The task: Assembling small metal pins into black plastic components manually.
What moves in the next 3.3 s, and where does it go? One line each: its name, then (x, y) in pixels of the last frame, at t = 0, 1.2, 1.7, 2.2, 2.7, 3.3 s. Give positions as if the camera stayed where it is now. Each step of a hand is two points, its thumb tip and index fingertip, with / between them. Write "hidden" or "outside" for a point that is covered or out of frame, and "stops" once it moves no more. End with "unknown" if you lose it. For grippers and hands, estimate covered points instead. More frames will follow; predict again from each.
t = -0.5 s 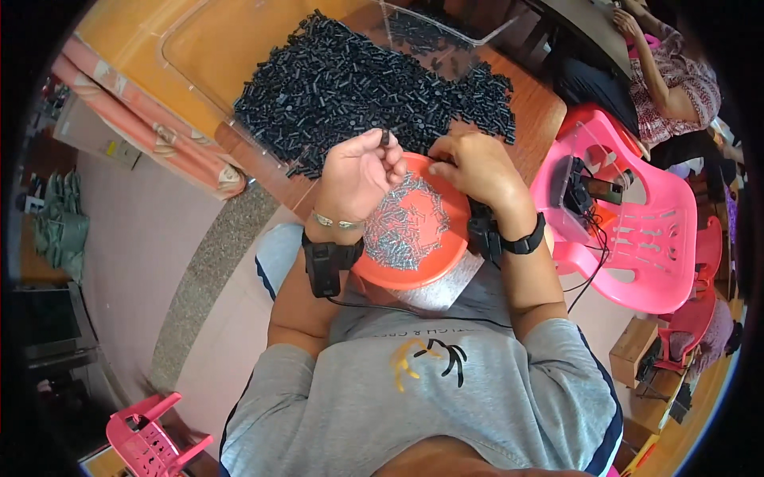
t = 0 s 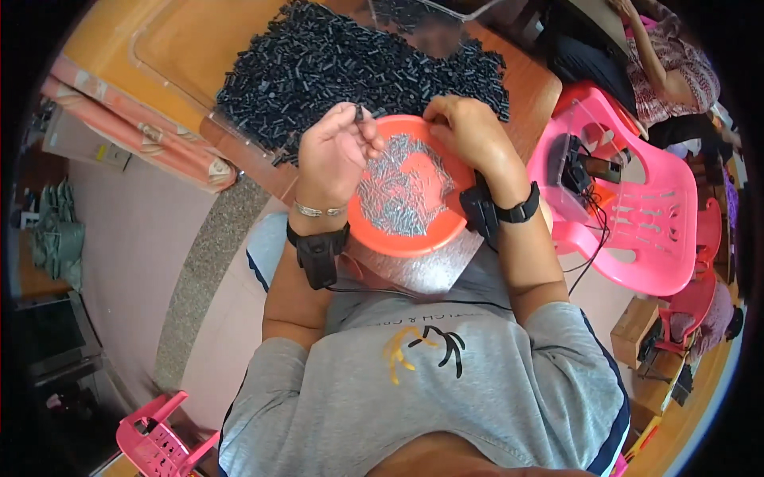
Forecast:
small black plastic component: (358, 113) (349, 112) (366, 116) (394, 132) (398, 133) (407, 141)
small metal pin: hidden hidden (404, 150) (406, 132) (405, 122) (403, 131)
left hand: (344, 107)/(360, 118) (336, 107)/(351, 117) (354, 112)/(368, 119) (385, 123)/(396, 132) (389, 127)/(400, 134) (399, 135)/(409, 139)
right hand: (437, 126)/(432, 116) (425, 182)/(417, 171) (415, 154)/(408, 143) (414, 131)/(402, 119) (415, 127)/(408, 120) (412, 125)/(403, 121)

